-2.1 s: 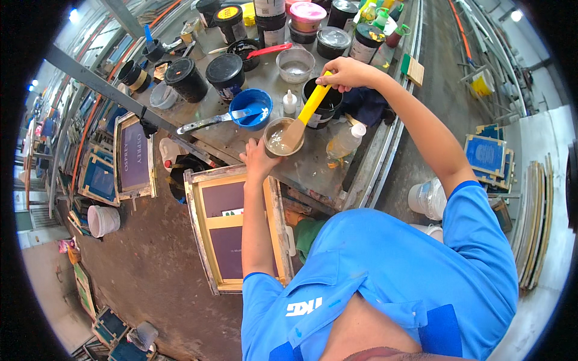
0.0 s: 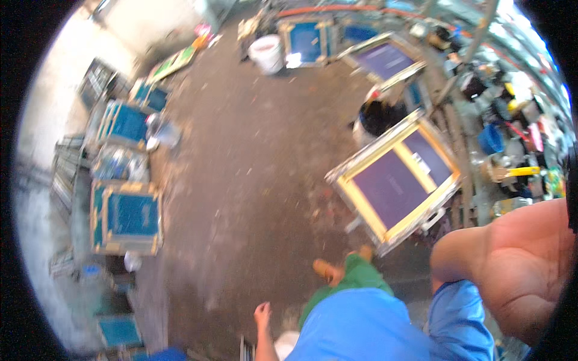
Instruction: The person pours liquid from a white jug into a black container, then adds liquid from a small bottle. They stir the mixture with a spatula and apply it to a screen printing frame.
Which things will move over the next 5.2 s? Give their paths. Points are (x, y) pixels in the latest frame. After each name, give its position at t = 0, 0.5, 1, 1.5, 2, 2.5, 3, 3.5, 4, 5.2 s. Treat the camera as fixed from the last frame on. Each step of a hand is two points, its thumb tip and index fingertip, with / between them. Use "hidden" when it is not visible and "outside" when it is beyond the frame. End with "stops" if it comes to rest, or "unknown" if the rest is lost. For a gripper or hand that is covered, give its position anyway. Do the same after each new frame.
clear plastic cup of grey ink: (457, 71) (457, 71) (457, 71) (457, 71) (457, 71) (457, 71) (456, 76) (447, 64) (446, 63) (430, 35)
grey-stained metal palette knife: hidden hidden hidden (474, 81) (474, 81) (474, 81) (476, 81) (464, 97) (457, 59) (438, 30)
left hand: (268, 303)/(267, 303) (263, 227)/(261, 223) (233, 163)/(233, 166) (271, 94)/(269, 96) (330, 67)/(327, 67) (411, 67)/(417, 61) (447, 90)/(449, 79) (437, 76)/(442, 67) (436, 76)/(440, 68) (420, 48)/(424, 42)
right hand: (500, 321)/(504, 319) (383, 22)/(387, 13) (290, 154)/(295, 150) (317, 106)/(321, 103) (366, 99)/(372, 101) (448, 68)/(451, 71) (469, 64)/(480, 73) (482, 81)/(483, 92) (464, 42)/(464, 45) (446, 13)/(447, 18)

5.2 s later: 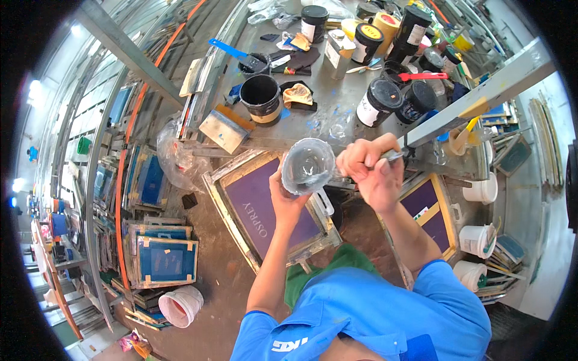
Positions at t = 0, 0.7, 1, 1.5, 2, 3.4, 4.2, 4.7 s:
clear plastic cup of grey ink: (308, 166) (291, 218) (296, 232) (325, 245) (376, 243) (429, 331) (493, 283) (502, 261)
grey-stained metal palette knife: (348, 167) (326, 221) (321, 247) (349, 216) (409, 226) (459, 336) (498, 259) (488, 220)
left hand: (315, 188)/(285, 164) (301, 238)/(272, 199) (303, 251)/(284, 211) (323, 257)/(310, 222) (361, 259)/(358, 223) (418, 330)/(416, 316) (478, 291)/(483, 271) (488, 270)/(488, 250)
right hand: (386, 160)/(374, 151) (387, 236)/(343, 228) (357, 270)/(327, 258) (384, 183)/(365, 192) (465, 220)/(446, 218) (498, 339)/(481, 342) (524, 245)/(518, 242) (521, 192)/(510, 186)

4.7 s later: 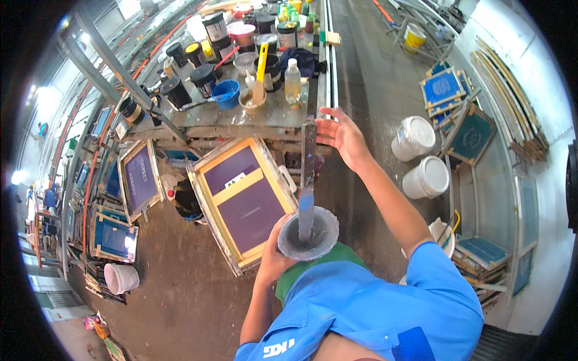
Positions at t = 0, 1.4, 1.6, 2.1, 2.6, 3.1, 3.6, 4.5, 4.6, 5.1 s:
clear plastic cup of grey ink: (308, 234) (342, 139) (342, 140) (339, 139) (336, 135) (326, 160) (325, 180) (310, 209) (309, 212) (308, 230)
grey-stained metal palette knife: (308, 176) (321, 110) (322, 110) (317, 108) (314, 108) (296, 138) (293, 159) (344, 191) (336, 198) (323, 226)
small clear bottle with white cap: (293, 83) (367, 113) (366, 111) (361, 114) (369, 109) (283, 92) (281, 96) (288, 92) stops
left hand: (311, 256)/(294, 216) (353, 157)/(328, 138) (352, 158)/(327, 138) (351, 155)/(324, 138) (351, 150)/(320, 135) (345, 167)/(312, 162) (345, 190)/(309, 186) (324, 223)/(294, 210) (324, 227)/(293, 214) (322, 243)/(289, 234)
right hand: (336, 109)/(319, 111) (384, 117)/(372, 101) (383, 113)/(372, 99) (379, 117)/(368, 102) (383, 116)/(366, 102) (285, 98)/(281, 84) (279, 105)/(278, 88) (362, 174)/(353, 168) (354, 180)/(341, 180) (332, 213)/(337, 199)

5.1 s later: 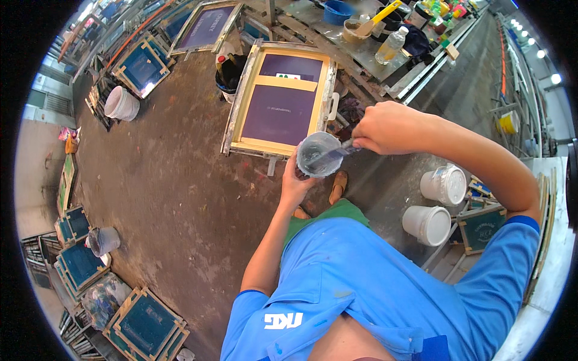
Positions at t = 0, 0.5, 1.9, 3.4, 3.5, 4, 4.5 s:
grey-stained metal palette knife: (343, 149) (343, 148) (353, 154) (355, 163) (350, 154) (352, 165) (349, 159)
left hand: (320, 176)/(300, 144) (321, 180)/(304, 148) (326, 186)/(310, 154) (323, 185)/(309, 153) (324, 185)/(309, 153) (321, 183)/(306, 151) (319, 184)/(303, 151)
right hand: (361, 144)/(373, 138) (361, 146)/(373, 139) (379, 149)/(388, 145) (379, 155)/(384, 151) (376, 151)/(380, 149) (375, 157)/(381, 152) (372, 159)/(378, 155)

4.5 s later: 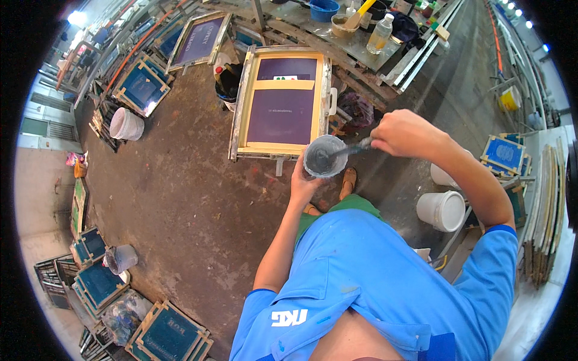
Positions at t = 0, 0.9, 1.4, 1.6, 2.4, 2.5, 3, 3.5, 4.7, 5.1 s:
clear plastic cup of grey ink: (325, 157) (317, 154) (310, 155) (312, 155) (309, 153) (312, 155) (307, 151) (303, 151) (313, 145) (324, 116)
grey-stained metal palette knife: (352, 149) (346, 155) (339, 140) (337, 146) (339, 146) (335, 150) (336, 133) (330, 151) (340, 81) (325, 74)
left hand: (327, 178)/(308, 148) (320, 174)/(300, 147) (312, 175)/(295, 147) (313, 175)/(295, 147) (313, 174)/(294, 146) (314, 176)/(296, 147) (311, 171)/(292, 142) (307, 171)/(289, 145) (317, 163)/(303, 132) (330, 128)/(308, 106)
right hand: (374, 146)/(381, 141) (367, 148)/(376, 143) (360, 148)/(370, 141) (358, 147)/(367, 142) (359, 142)/(369, 137) (355, 144)/(364, 139) (356, 133)/(362, 127) (350, 151)/(348, 143) (333, 36)/(330, 65) (325, 4)/outside

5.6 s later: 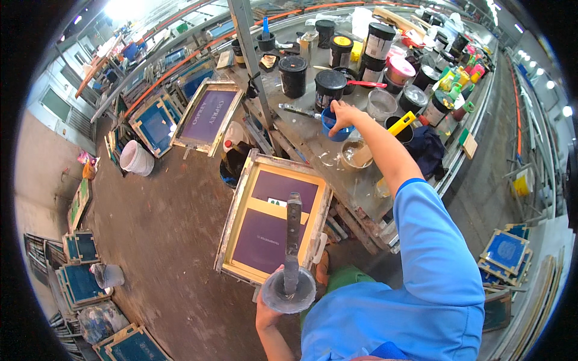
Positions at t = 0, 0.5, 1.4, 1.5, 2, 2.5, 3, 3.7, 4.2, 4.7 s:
clear plastic cup of grey ink: (288, 290) (290, 285) (305, 273) (304, 274) (305, 274) (304, 276) (304, 276) (306, 277) (302, 270) (281, 278)
grey-stained metal palette knife: (293, 244) (297, 239) (316, 228) (313, 228) (312, 230) (310, 232) (312, 229) (310, 228) (305, 221) (286, 253)
blue ink cup: (337, 125) (341, 116) (368, 108) (360, 109) (354, 108) (356, 102) stops
blue-stained metal palette knife: (303, 112) (314, 82) (367, 72) (359, 73) (355, 74) stops
left hand: (294, 305)/(279, 271) (294, 301)/(280, 267) (306, 290)/(294, 258) (307, 291)/(294, 260) (311, 291)/(294, 262) (309, 293)/(292, 263) (310, 293)/(294, 261) (312, 294)/(294, 263) (308, 287)/(288, 258) (286, 297)/(269, 268)
right hand: (331, 137)/(331, 108) (333, 116)/(337, 93) (357, 93)/(372, 88) (352, 94)/(368, 89) (349, 101)/(360, 93) (355, 111)/(365, 82) (344, 93)/(318, 74) (326, 83)/(328, 71) (312, 71)/(309, 74) (292, 197)/(276, 222)

